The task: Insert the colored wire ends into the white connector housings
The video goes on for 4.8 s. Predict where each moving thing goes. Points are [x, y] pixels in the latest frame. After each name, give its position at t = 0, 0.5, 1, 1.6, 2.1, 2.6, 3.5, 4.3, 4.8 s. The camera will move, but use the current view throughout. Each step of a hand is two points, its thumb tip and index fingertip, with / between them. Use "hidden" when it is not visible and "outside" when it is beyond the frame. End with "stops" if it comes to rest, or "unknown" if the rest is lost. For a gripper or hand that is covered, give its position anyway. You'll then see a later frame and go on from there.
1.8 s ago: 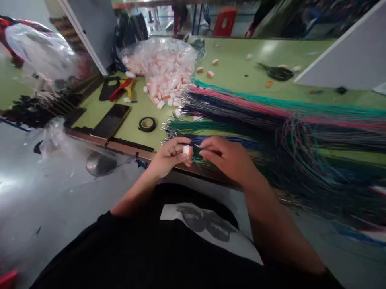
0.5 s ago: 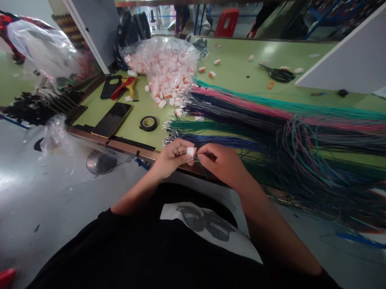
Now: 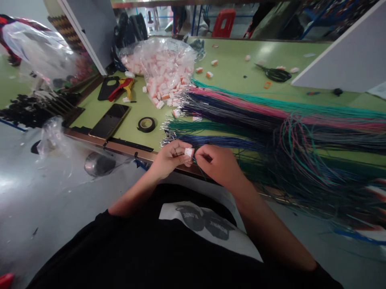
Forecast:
dark wire: [195, 157] [198, 170] [199, 170] hidden hidden hidden hidden hidden hidden
gray wire: hidden hidden [255, 108] [200, 146] [200, 149] [199, 151] [202, 167] hidden hidden
gray wire: hidden hidden hidden hidden hidden hidden [243, 100] [216, 125] [201, 138]
right hand: [198, 155]/[197, 161] [246, 105]/[241, 115] [263, 106]/[255, 105] [207, 146]/[204, 147] [208, 152]/[206, 156] [205, 152]/[204, 157] [242, 106]/[238, 110] unknown

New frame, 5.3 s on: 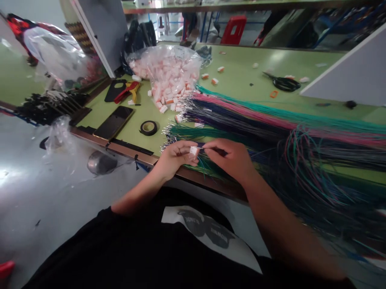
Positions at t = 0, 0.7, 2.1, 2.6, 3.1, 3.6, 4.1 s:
white and orange connector housing: [194, 150] [195, 150] [199, 157] [199, 156] [198, 155] [196, 152] [195, 152]
pink wire: hidden hidden hidden hidden [289, 96] [205, 145] [206, 152]
right hand: [206, 148]/[200, 150] [210, 152]/[209, 158] unknown

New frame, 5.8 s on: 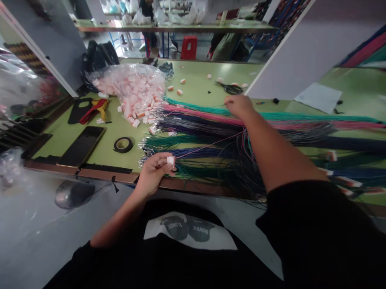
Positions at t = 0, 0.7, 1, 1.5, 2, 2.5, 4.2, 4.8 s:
white and orange connector housing: [171, 161] [168, 157] [169, 158] [170, 159] [170, 159] [170, 159] [208, 114] [204, 125]
teal wire: [226, 105] [221, 105] [218, 105] [183, 152] [179, 154] [179, 156] hidden hidden
left hand: [176, 163]/[171, 157] [173, 160]/[166, 153] [175, 160]/[169, 154] [176, 162]/[171, 155] [175, 163]/[170, 155] [175, 162]/[172, 155] [221, 138]/[224, 138] [213, 140]/[215, 151]

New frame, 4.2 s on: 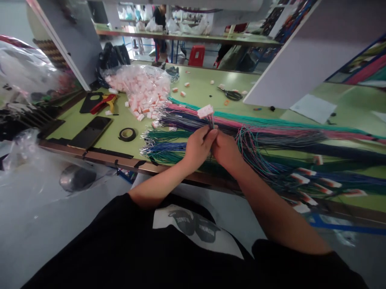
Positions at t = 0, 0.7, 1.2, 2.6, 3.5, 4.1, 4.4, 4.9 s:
white and orange connector housing: [206, 112] [202, 121] hidden [239, 132] [255, 144] [236, 133] [225, 116] [336, 155]
black tape roll: [127, 134] [125, 133] [212, 113] [229, 144] [234, 150] [279, 156] [309, 159] [364, 165]
left hand: [215, 132]/[219, 133] [210, 135]/[210, 144] [212, 135]/[215, 141] [225, 143]/[221, 149] [230, 156]/[227, 159] [218, 139]/[222, 138] [215, 126]/[217, 135] [295, 157]/[295, 153]
right hand: [208, 136]/[203, 139] [135, 138]/[130, 136] [216, 121]/[206, 118] [232, 151]/[222, 142] [235, 145]/[238, 146] [222, 145]/[217, 142] [218, 150]/[214, 154] [328, 152]/[343, 146]

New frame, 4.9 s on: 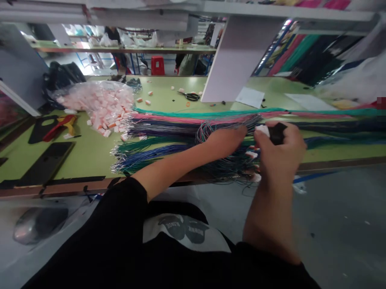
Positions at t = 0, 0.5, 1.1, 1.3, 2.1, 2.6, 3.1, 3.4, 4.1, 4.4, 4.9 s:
white and orange connector housing: [262, 131] [255, 149] hidden hidden hidden hidden hidden hidden hidden hidden hidden
black tape roll: [277, 134] [271, 154] [93, 155] [89, 154] stops
white and orange connector housing: hidden hidden hidden hidden [93, 122] [90, 167] [108, 173] [111, 175] [113, 173] [114, 174] [119, 176]
green wire: hidden hidden hidden hidden hidden [153, 156] [170, 149] [118, 178] [130, 174] [129, 174] [131, 176]
left hand: [240, 138]/[241, 135] [225, 147]/[230, 148] [57, 156]/[62, 151] [82, 136]/[88, 133] [93, 128]/[98, 120] [88, 169]/[90, 160] [105, 173]/[110, 163] [106, 172]/[112, 170] [117, 178]/[114, 167] [118, 178]/[115, 167] [122, 180]/[124, 166]
right hand: [256, 130]/[264, 123] [259, 150]/[265, 149] [94, 163]/[81, 156] [106, 158]/[98, 154] [150, 170]/[152, 173] [153, 154]/[155, 158] [167, 150]/[166, 156] [124, 180]/[117, 181] [136, 170]/[138, 178] [133, 169]/[135, 176] [136, 172]/[138, 183]

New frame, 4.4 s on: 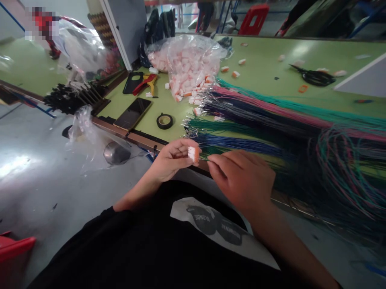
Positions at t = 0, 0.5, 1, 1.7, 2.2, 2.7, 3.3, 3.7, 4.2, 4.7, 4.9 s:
white and orange connector housing: [194, 154] [198, 158] [203, 162] [203, 176] [204, 171] [202, 168] [200, 156] [201, 158] [202, 159] [205, 169] [204, 175]
green wire: [204, 160] [206, 163] [207, 168] [218, 181] [219, 180] hidden hidden hidden hidden hidden [215, 200]
blue wire: hidden hidden hidden hidden [244, 141] [207, 148] [211, 162] [209, 163] [209, 165] [209, 173] hidden
left hand: [199, 160]/[197, 147] [203, 164]/[204, 150] [205, 169]/[208, 155] [205, 186]/[211, 174] [205, 176]/[210, 165] [205, 175]/[208, 166] [202, 162]/[203, 150] [205, 163]/[204, 151] [205, 162]/[207, 156] [208, 169]/[208, 165] [203, 180]/[210, 172]
right hand: [213, 157]/[210, 164] [215, 162]/[210, 173] [212, 166]/[211, 179] [240, 147]/[232, 147] [250, 140]/[245, 141] [212, 148]/[204, 144] [219, 164]/[217, 171] [218, 163]/[219, 173] [217, 162]/[213, 174] [216, 162]/[213, 168] [235, 131]/[230, 131]

